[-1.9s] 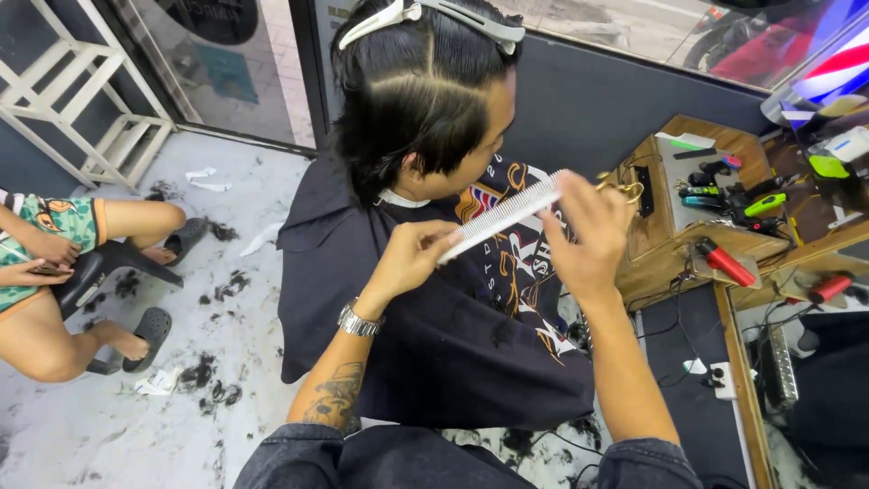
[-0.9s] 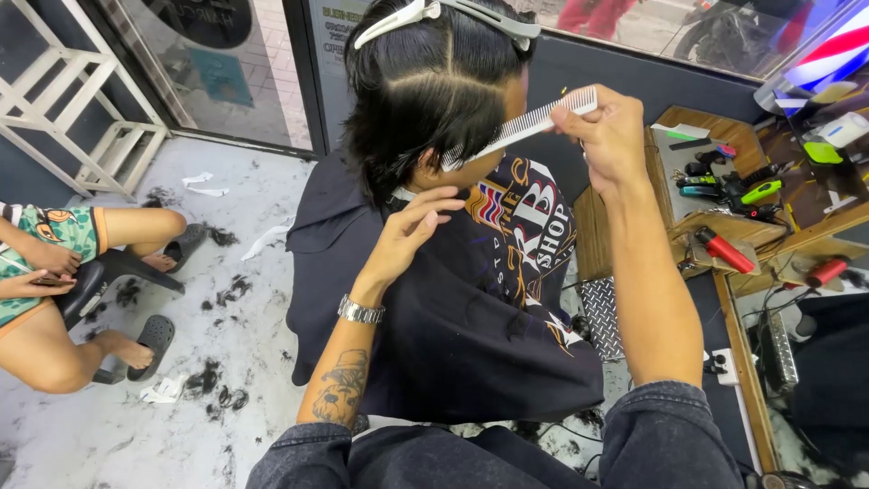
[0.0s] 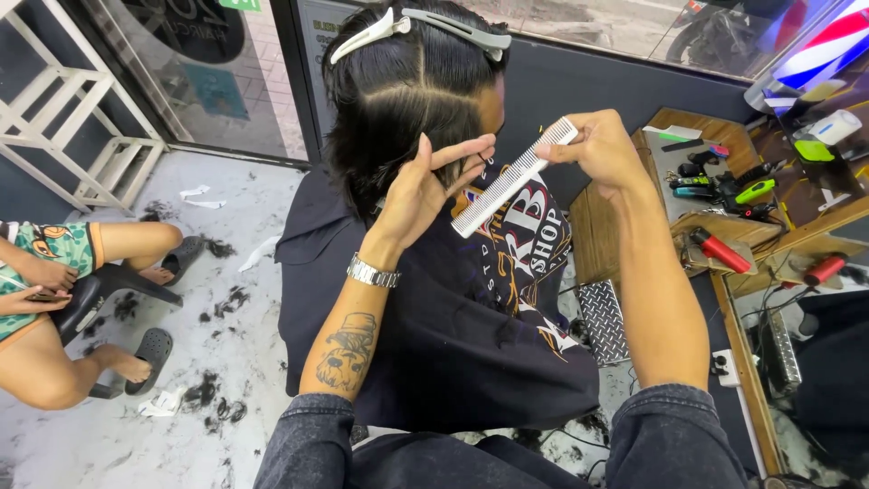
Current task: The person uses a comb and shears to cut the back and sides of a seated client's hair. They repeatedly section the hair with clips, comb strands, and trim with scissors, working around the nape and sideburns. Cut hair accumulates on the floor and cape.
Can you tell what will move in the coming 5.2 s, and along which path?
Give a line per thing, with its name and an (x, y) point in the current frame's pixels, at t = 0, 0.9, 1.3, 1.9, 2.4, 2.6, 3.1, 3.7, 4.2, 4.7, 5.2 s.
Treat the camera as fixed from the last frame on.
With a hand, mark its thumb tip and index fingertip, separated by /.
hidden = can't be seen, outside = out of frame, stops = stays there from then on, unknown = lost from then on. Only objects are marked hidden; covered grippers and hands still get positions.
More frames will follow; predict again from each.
white barber comb: (515, 178) (520, 145) (530, 181) (516, 140) (520, 132) (517, 133) (517, 140) (446, 189) (439, 182) (433, 178) (431, 177)
gold-handled hair shears: (570, 147) (574, 130) (577, 157) (572, 146) (566, 125) (570, 123) (570, 126) (536, 238) (622, 146) (561, 119) (546, 123)
left hand: (426, 138)/(486, 144) (402, 142)/(486, 140) (410, 142)/(488, 147) (439, 146)/(494, 156) (378, 177)/(460, 164) (380, 153)/(469, 141) (418, 136)/(493, 141) (444, 148)/(489, 137) (448, 150)/(490, 141) (444, 146)/(484, 140) (442, 145)/(481, 139)
right hand: (534, 153)/(540, 148) (550, 133)/(556, 119) (560, 159)/(564, 146) (537, 123)/(543, 122) (544, 122)/(550, 110) (548, 121)/(554, 109) (548, 124)/(553, 110) (498, 262)/(493, 219) (636, 149)/(628, 109) (601, 107)/(566, 74) (585, 108)/(546, 78)

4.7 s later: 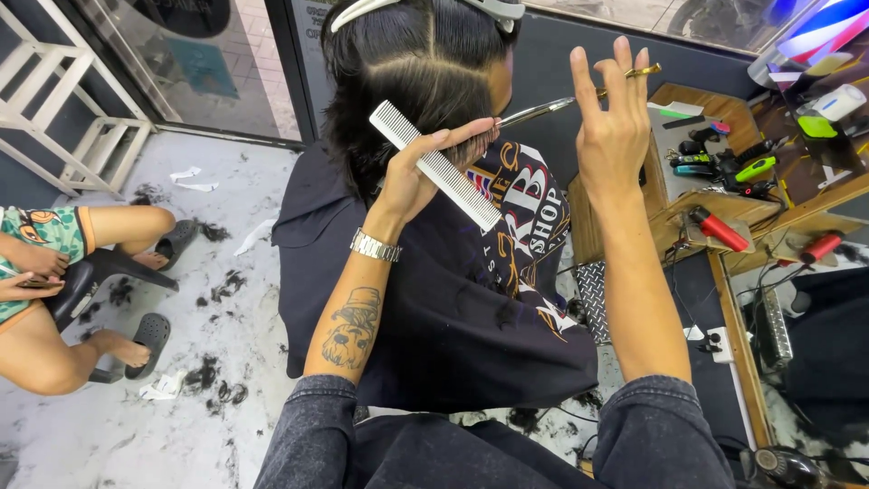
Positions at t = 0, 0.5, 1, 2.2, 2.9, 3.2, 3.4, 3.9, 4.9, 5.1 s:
white barber comb: (434, 166) (433, 164) (439, 164) (444, 242) (488, 134) (492, 131) (484, 186) (478, 188) (478, 132) (456, 146)
gold-handled hair shears: (570, 101) (554, 105) (557, 109) (541, 226) (574, 132) (572, 134) (571, 161) (562, 169) (477, 201) (469, 199)
left hand: (446, 131)/(489, 124) (445, 130)/(486, 122) (450, 130)/(492, 121) (462, 219)/(491, 231) (407, 236)/(406, 201) (404, 242)/(411, 222) (393, 242)/(400, 227) (364, 201)/(372, 185) (478, 84)/(452, 100) (470, 79)/(450, 109)
right hand: (613, 87)/(577, 52) (595, 89)/(555, 55) (596, 94)/(563, 61) (541, 234)/(538, 220) (524, 144)/(520, 140) (526, 129)/(510, 131) (526, 168)/(505, 173) (516, 171)/(495, 176) (477, 162)/(490, 146) (458, 169)/(468, 154)

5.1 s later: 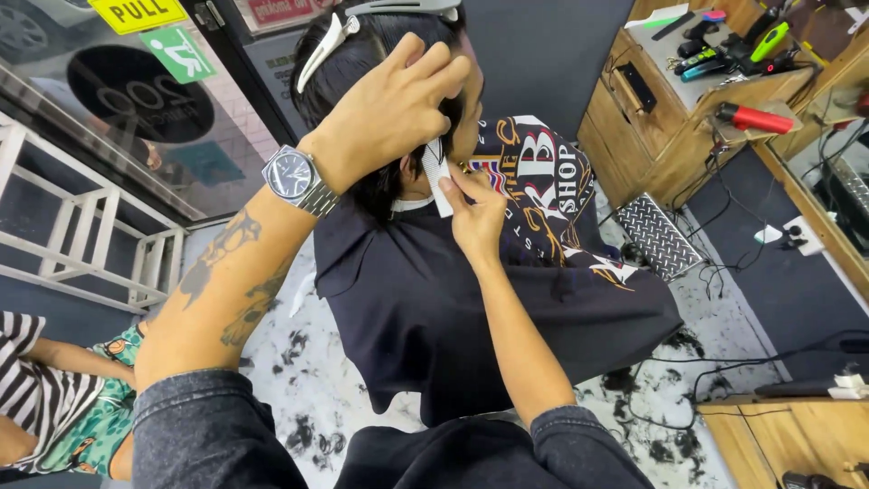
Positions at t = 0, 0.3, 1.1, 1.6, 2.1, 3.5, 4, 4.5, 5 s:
white barber comb: (434, 160) (427, 164) (460, 152) (412, 177) (414, 173) (373, 165) (378, 163) (395, 230) (439, 160)
gold-handled hair shears: (466, 204) (436, 232) (441, 228) (414, 235) (402, 243) (425, 177) (425, 170) (488, 219) (516, 131)
left hand: (419, 100)/(411, 136) (431, 51)/(398, 70) (411, 96)/(386, 172) (449, 69)/(422, 137) (419, 71)/(390, 170) (401, 130)/(415, 170) (402, 127)/(413, 170) (423, 204)/(438, 220) (376, 246)/(379, 213)
right hand: (445, 181)/(449, 162) (433, 199)/(422, 189) (454, 187)/(458, 172) (413, 203)/(403, 193) (410, 221)/(407, 204) (414, 227)/(418, 203) (420, 223)/(418, 188) (495, 205)/(495, 195) (479, 157)/(463, 160)

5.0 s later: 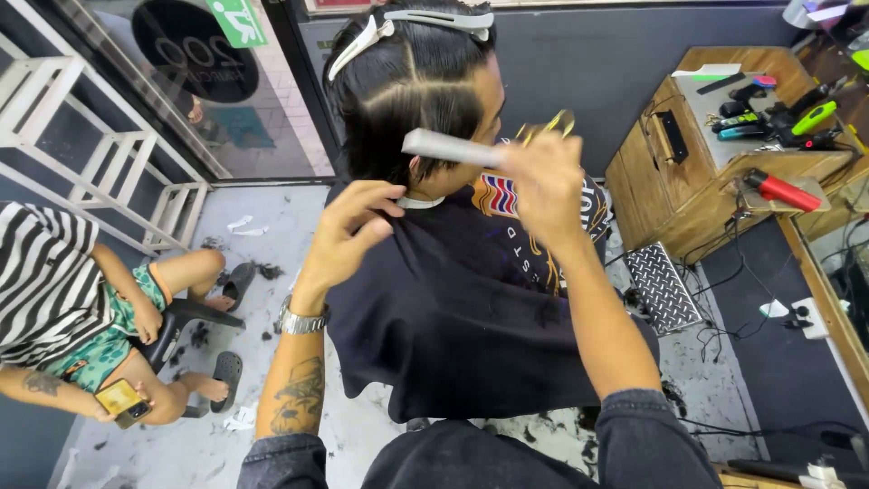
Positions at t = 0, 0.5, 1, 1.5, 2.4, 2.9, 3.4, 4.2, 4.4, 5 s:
white barber comb: (468, 152) (429, 188) (442, 175) (394, 139) (473, 112) (405, 260) (404, 233) (376, 212) (387, 190) (394, 111)
gold-handled hair shears: (550, 139) (525, 126) (522, 125) (454, 105) (599, 94) (437, 249) (601, 194) (466, 154) (467, 152) (499, 152)
left hand: (390, 221)/(401, 191) (308, 271)/(318, 257) (320, 286)/(331, 277) (338, 270)/(349, 267) (367, 251)/(378, 245) (420, 276)/(437, 229) (384, 246)/(394, 241) (362, 229)/(366, 210) (366, 205)/(376, 184) (363, 105)/(382, 106)
right hand: (509, 157)/(492, 157) (477, 167)/(460, 168) (490, 145)/(469, 153) (428, 134)/(421, 125) (533, 120)/(510, 101) (418, 268)/(410, 252) (563, 216)/(571, 195) (477, 172)/(475, 151) (474, 166)/(473, 146) (509, 163)/(518, 139)

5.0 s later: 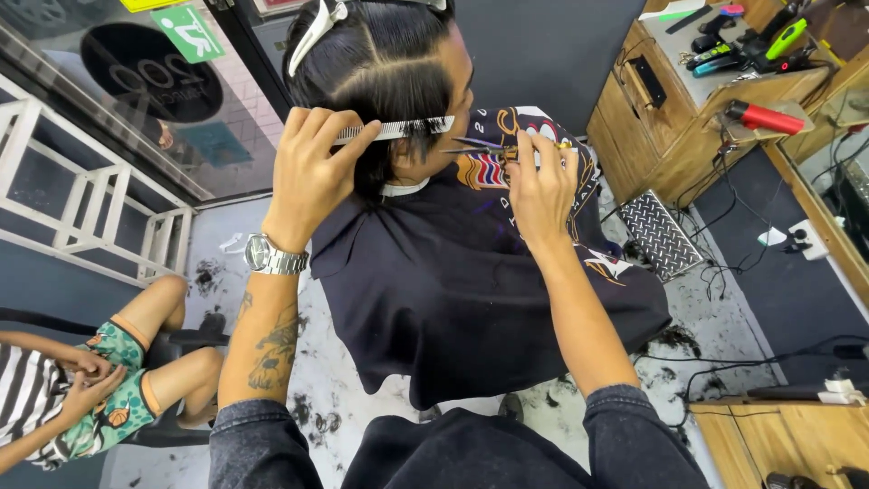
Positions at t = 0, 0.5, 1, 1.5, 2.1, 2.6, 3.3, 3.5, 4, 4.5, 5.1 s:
white barber comb: (391, 130) (395, 128) (377, 87) (389, 162) (357, 130) (361, 128) (350, 141) (358, 165) (351, 148) (413, 167) (368, 133)
gold-handled hair shears: (500, 149) (476, 131) (509, 137) (481, 150) (452, 120) (432, 92) (512, 103) (528, 108) (484, 98) (460, 110) (473, 89)
left hand: (358, 129)/(378, 127) (357, 125)/(380, 126) (337, 108)/(347, 97) (370, 188)/(369, 167) (331, 151)/(333, 134) (327, 147)/(338, 129) (307, 155)/(323, 155) (300, 162)/(324, 163) (302, 149)/(324, 152) (391, 192)/(385, 183) (333, 153)/(340, 141)
right hand: (511, 158)/(518, 133) (503, 131)/(501, 117) (524, 151)/(522, 127) (507, 133)/(497, 129) (489, 93)/(472, 97) (462, 65)/(459, 72) (541, 93)/(531, 85) (568, 97)/(554, 85) (525, 81)/(508, 69) (499, 95)/(475, 86) (494, 104)/(493, 59)

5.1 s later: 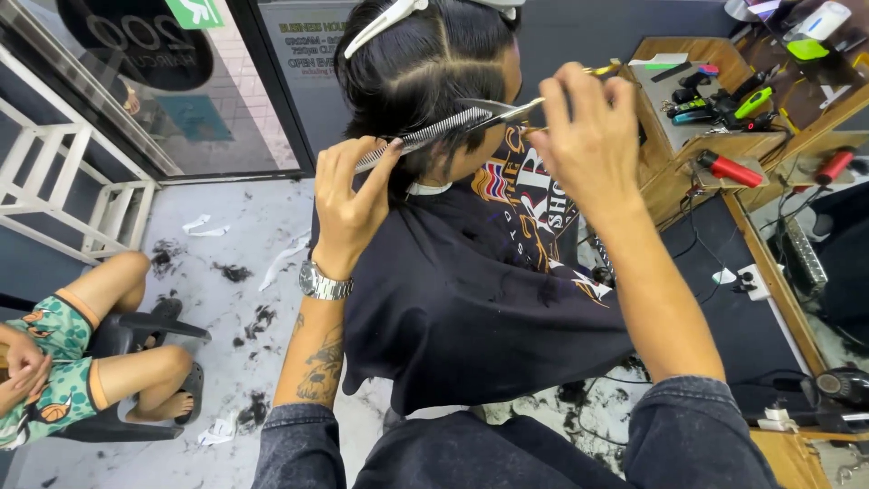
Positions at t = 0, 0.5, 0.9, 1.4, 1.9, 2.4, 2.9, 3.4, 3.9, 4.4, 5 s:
white barber comb: (422, 137) (421, 128) (386, 123) (448, 95) (417, 202) (327, 242) (404, 225) (407, 169) (423, 147) (427, 147) (432, 146)
gold-handled hair shears: (523, 109) (494, 115) (597, 173) (603, 248) (515, 211) (484, 215) (470, 194) (466, 179) (491, 185) (474, 168) (473, 165)
left hand: (379, 153)/(395, 142) (370, 146)/(391, 135) (334, 122)/(359, 127) (393, 110)/(414, 101) (360, 180)/(383, 186) (278, 227)/(294, 230) (356, 229)/(372, 230) (387, 177)/(394, 165) (370, 127)/(411, 134) (368, 129)/(414, 134) (385, 129)/(416, 135)
right hand: (536, 126)/(553, 84) (533, 98)/(515, 98) (576, 181)/(589, 160) (582, 256)/(597, 240) (517, 223)/(520, 201) (487, 240)/(484, 213) (479, 220)/(476, 195) (468, 198)/(466, 178) (508, 194)/(515, 182) (497, 179)/(499, 167) (487, 172)/(489, 161)

